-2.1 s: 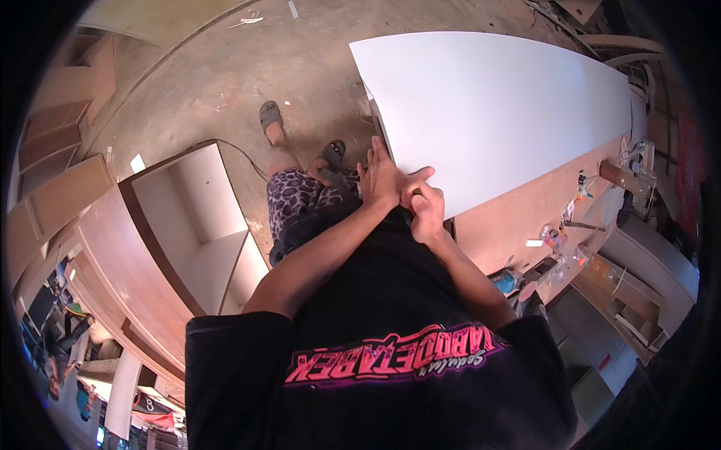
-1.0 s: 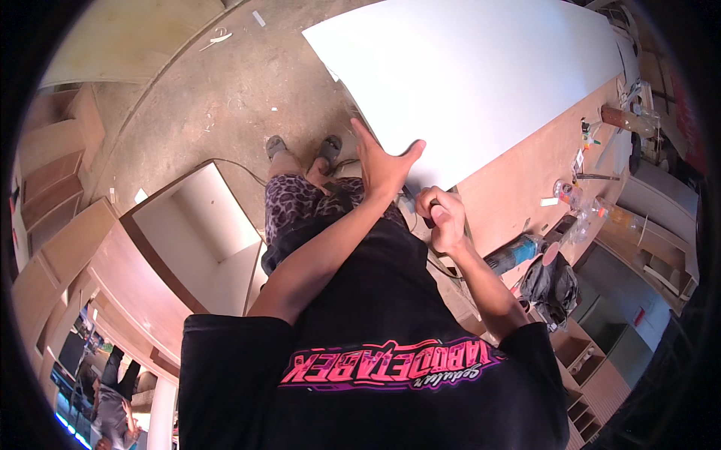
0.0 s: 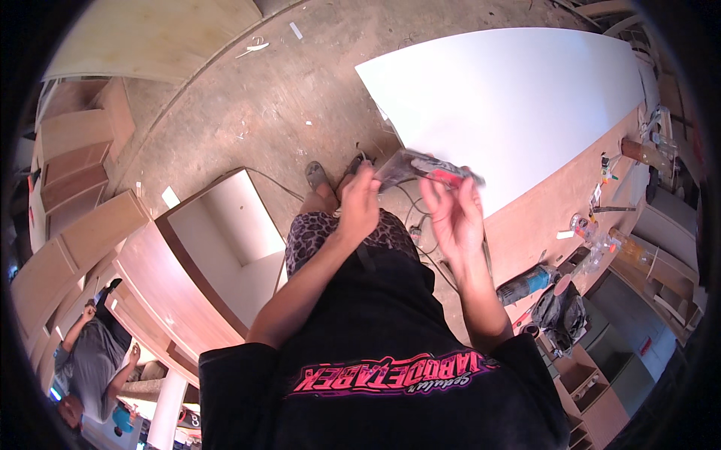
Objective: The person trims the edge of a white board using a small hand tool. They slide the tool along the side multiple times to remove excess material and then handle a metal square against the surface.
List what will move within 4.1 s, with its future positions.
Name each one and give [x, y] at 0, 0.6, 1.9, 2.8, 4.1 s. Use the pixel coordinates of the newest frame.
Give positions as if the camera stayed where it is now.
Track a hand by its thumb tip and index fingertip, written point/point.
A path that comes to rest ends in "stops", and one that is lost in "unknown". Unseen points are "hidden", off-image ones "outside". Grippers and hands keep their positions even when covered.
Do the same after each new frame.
long white board: [507, 107] [521, 98] [536, 107] hidden [538, 83]
metal try square with red handle: [415, 165] [401, 104] [386, 85] [369, 70] [357, 35]
left hand: [380, 181]/[381, 182] [434, 157]/[392, 134] [431, 156]/[389, 136] unknown
right hand: [468, 177]/[462, 177] [421, 106]/[413, 90] [396, 70]/[384, 58] [383, 57]/[374, 47] [378, 30]/[368, 14]

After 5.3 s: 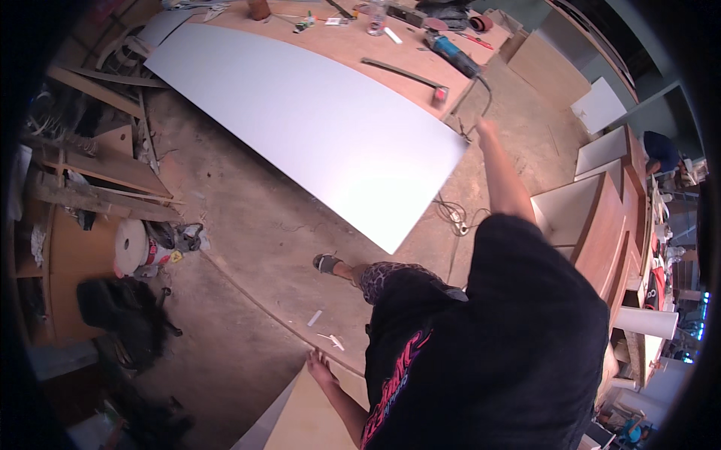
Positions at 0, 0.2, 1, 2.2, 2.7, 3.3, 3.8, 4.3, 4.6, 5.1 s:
long white board: [327, 129] [300, 112] [206, 74] [236, 69] [240, 80] [242, 79] [217, 87] [164, 41] [157, 19] [165, 1]
left hand: [312, 352]/[307, 349] [316, 362]/[312, 361] [212, 270]/[215, 265] [179, 84]/[188, 81] [192, 93]/[202, 96] [191, 92]/[204, 95] [165, 89]/[186, 89] [121, 34]/[143, 26] [108, 11]/[125, 1] unknown
right hand: [470, 112]/[473, 117] [472, 142]/[465, 146] [334, 117]/[344, 99] [279, 47]/[292, 47] [264, 52]/[279, 52] [234, 34]/[260, 39] [180, 44]/[201, 46] [162, 40]/[170, 53] [154, 51]/[168, 71] [152, 99]/[175, 98]

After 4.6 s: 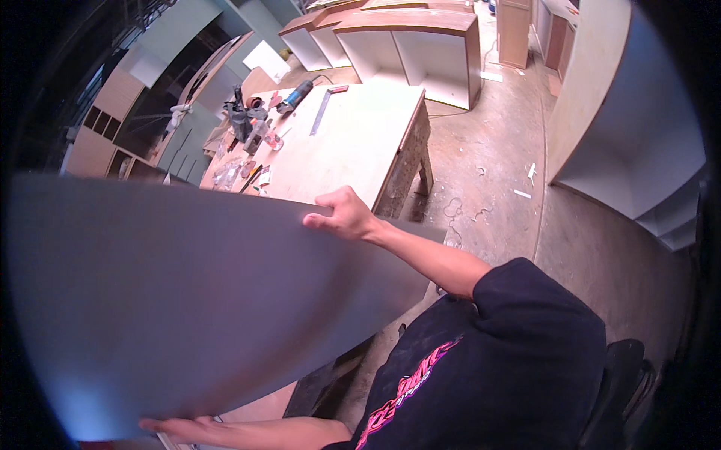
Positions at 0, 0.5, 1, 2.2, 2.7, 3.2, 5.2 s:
long white board: [220, 304] [215, 226] [355, 197] [399, 241] [383, 261] [360, 285] [385, 292]
metal try square with red handle: [323, 106] [323, 106] [323, 106] [323, 106] [323, 106] [323, 106] [334, 118]
left hand: [140, 424]/[144, 412] [70, 229]/[83, 256] [285, 108]/[260, 131] [328, 179]/[315, 190] [254, 235]/[264, 236] [331, 378]/[344, 367] [88, 236]/[75, 257]
right hand: [302, 222]/[338, 214] [375, 247]/[366, 261] [404, 275]/[392, 292] [376, 301]/[373, 314] [389, 275]/[381, 290] [433, 160]/[432, 170] [343, 105]/[342, 99]

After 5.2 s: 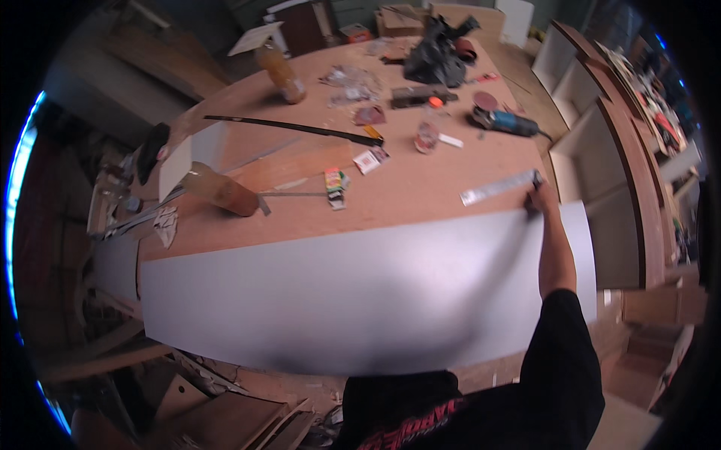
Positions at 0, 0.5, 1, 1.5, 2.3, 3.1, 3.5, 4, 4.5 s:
long white board: [360, 298] [360, 298] [360, 298] [174, 329] [136, 320] [132, 322] [136, 321] [143, 319] [144, 319]
metal try square with red handle: [509, 183] [517, 166] [406, 245] [197, 324] [134, 328] [137, 332] [146, 330] [152, 323] [155, 325]
right hand: [531, 189]/[538, 181] [547, 182]/[549, 176] [444, 267]/[460, 251] [248, 343]/[251, 337] [125, 307]/[132, 308] [128, 319]/[138, 322] [144, 329]/[152, 328] [149, 321]/[154, 324] [150, 320]/[155, 323]

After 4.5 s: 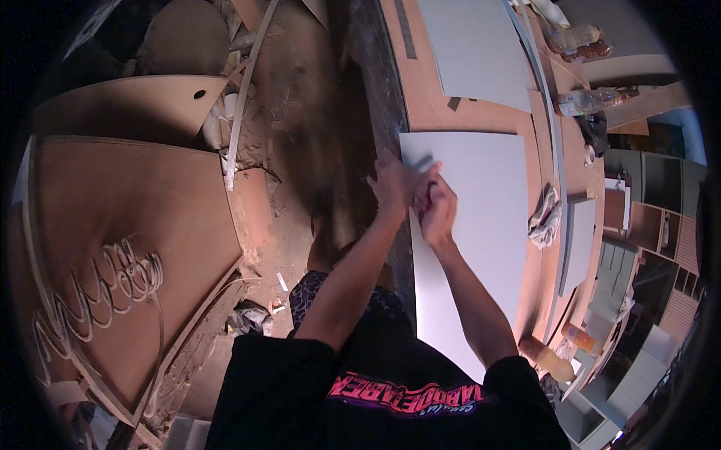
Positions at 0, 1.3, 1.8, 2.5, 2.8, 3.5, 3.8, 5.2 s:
long white board: [473, 236] [472, 261] [472, 268] [465, 275] [462, 272] [458, 267] [461, 266] [472, 251]
metal try square with red handle: [424, 196] [421, 270] [422, 283] [436, 200] [421, 176] [409, 157] [412, 143] [396, 301]
left hand: [436, 172]/[386, 155] [439, 234]/[391, 211] [429, 238]/[394, 220] [425, 224]/[398, 202] [431, 221]/[401, 200] [430, 222]/[400, 202] [430, 223]/[400, 205] [340, 237]/[369, 228]
right hand: [435, 183]/[425, 193] [437, 256]/[423, 260] [442, 265]/[429, 269] [453, 208]/[453, 196] [440, 174]/[441, 163] [425, 147]/[424, 137] [427, 129]/[425, 121] [430, 322]/[441, 313]

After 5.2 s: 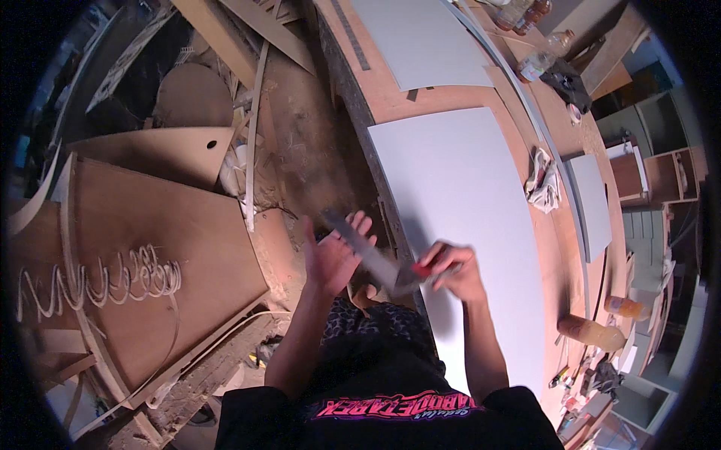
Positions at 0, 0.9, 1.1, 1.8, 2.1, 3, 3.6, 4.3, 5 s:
long white board: [473, 231] [473, 231] [473, 231] [468, 237] [466, 240] [486, 262] [478, 257] [485, 261] [482, 269]
metal try square with red handle: [383, 268] [355, 281] [356, 224] [370, 114] [364, 109] [429, 269] [425, 281] [443, 316] [452, 348]
left hand: [326, 219]/[353, 210] [357, 230]/[369, 231] [350, 199]/[376, 208] [408, 166]/[376, 155] [402, 162]/[370, 151] [412, 220]/[404, 219] [441, 236]/[398, 222] [450, 272]/[404, 255] [459, 301]/[408, 279]
right hand: [425, 287]/[434, 274] [419, 282]/[403, 256] [384, 223]/[374, 203] [385, 117]/[385, 109] [380, 108]/[378, 99] [450, 269]/[440, 259] [436, 288]/[427, 288] [458, 318]/[443, 319] [465, 354]/[452, 350]

